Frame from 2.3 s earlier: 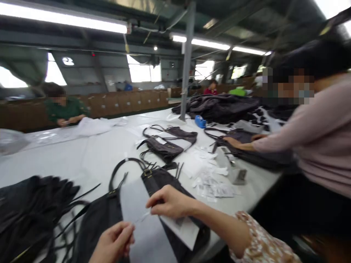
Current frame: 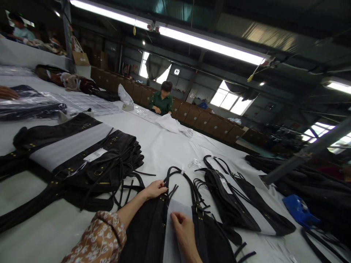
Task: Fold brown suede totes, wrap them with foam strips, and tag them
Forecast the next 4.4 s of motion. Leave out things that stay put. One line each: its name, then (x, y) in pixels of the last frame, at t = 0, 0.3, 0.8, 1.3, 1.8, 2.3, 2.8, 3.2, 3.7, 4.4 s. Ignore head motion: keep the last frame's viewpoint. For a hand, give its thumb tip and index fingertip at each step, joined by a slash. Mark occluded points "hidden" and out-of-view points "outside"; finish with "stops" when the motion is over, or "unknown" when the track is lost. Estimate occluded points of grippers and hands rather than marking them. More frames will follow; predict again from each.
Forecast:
dark suede tote with foam strip: (175, 235) (173, 231) (173, 228) (175, 229) (175, 223) (175, 222) (174, 223) (176, 221) (176, 221) (171, 228)
white hang tag with string: (174, 223) (172, 214) (171, 221) (171, 228) (167, 215) (165, 212) (162, 206) (158, 205) (165, 183) (159, 188)
left hand: (166, 190)/(164, 190) (165, 191)/(162, 190) (160, 193)/(165, 191) (161, 185)/(159, 186) (162, 181)/(160, 182) (163, 186)/(161, 188) (159, 179)/(158, 183) (156, 174)/(156, 178) (158, 175)/(159, 175) (155, 175)/(154, 174)
right hand: (172, 212)/(169, 218) (169, 200)/(166, 205) (164, 193)/(161, 198) (164, 192)/(160, 196) (162, 185)/(161, 187) (162, 186)/(160, 189) (164, 187)/(161, 189) (169, 212)/(156, 203) (165, 184)/(161, 183) (165, 187)/(161, 178)

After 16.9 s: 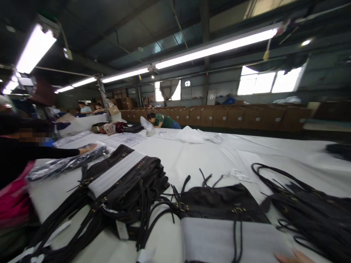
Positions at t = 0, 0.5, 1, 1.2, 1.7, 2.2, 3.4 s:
dark suede tote with foam strip and barcode label: hidden (219, 248) (214, 254) (215, 259) (214, 257) (213, 257) (203, 258)

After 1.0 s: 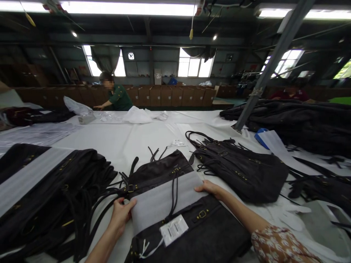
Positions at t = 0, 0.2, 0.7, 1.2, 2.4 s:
dark suede tote with foam strip and barcode label: (170, 203) (171, 206) (170, 205) (170, 205) (162, 215)
left hand: (136, 197)/(126, 195) (137, 204)/(134, 205) (144, 215)/(144, 209) (108, 198)/(107, 185) (57, 230)/(62, 233)
right hand: (196, 190)/(194, 188) (196, 192)/(195, 190) (195, 191)/(193, 192) (193, 194)/(193, 195) (191, 204)/(191, 203)

